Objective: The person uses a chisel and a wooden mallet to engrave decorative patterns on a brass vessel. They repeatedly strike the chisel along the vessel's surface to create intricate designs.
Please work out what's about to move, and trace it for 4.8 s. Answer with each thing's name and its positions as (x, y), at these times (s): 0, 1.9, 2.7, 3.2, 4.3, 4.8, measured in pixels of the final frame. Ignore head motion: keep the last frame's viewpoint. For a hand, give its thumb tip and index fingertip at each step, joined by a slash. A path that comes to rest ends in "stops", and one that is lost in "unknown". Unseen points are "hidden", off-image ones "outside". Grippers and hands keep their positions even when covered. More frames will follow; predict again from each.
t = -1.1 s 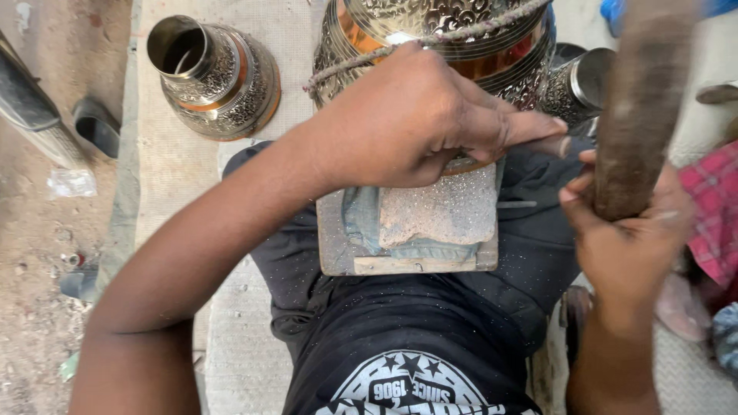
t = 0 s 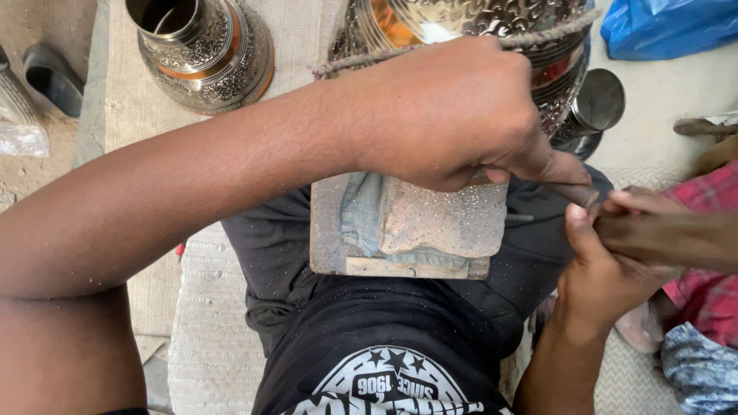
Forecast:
wooden mallet stick: (680, 240) (600, 130) (589, 71) (589, 64) (627, 123) (617, 146)
small steel chisel: (567, 190) outside (303, 77) outside (451, 149) (421, 157)
large engraved brass vessel: (461, 29) (464, 40) (460, 40) (464, 36) (504, 62) (504, 62)
twisted gray rope: (461, 43) (461, 43) (444, 72) (443, 53) (487, 47) (487, 47)
left hand: (510, 175)/(599, 184) outside (311, 103)/(302, 57) (313, 3)/outside (409, 150)/(474, 130) (417, 150)/(446, 136)
right hand: (569, 209)/(617, 205) (506, 202)/(525, 187) (524, 148)/(533, 145) (519, 147)/(530, 144) (605, 195)/(666, 165) (669, 179)/outside

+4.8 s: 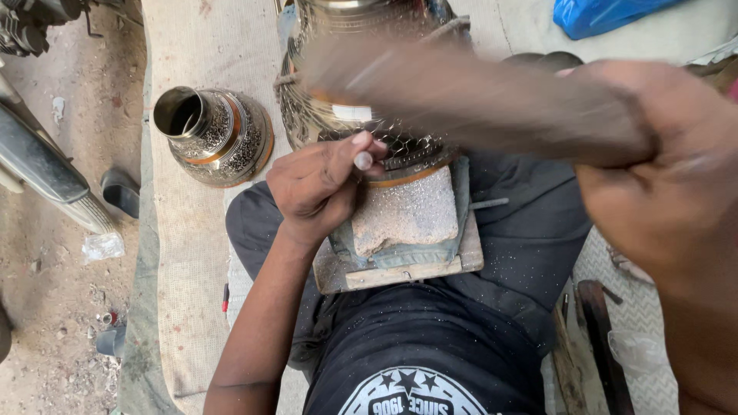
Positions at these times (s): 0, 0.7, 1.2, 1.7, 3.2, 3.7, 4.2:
wooden mallet stick: (484, 101) (431, 158) (434, 159) (411, 163) (358, 176) (372, 182) (389, 170)
left hand: (366, 157)/(369, 137) (362, 176)/(360, 157) (343, 176)/(346, 169) (330, 192)/(330, 156) (343, 168)/(340, 153) (336, 182)/(324, 150) (336, 195)/(320, 158)
right hand: (540, 114)/(556, 58) (550, 144)/(543, 102) (530, 134)/(522, 93) (553, 160)/(527, 113) (499, 160)/(478, 99) (543, 161)/(496, 97) (530, 152)/(487, 92)

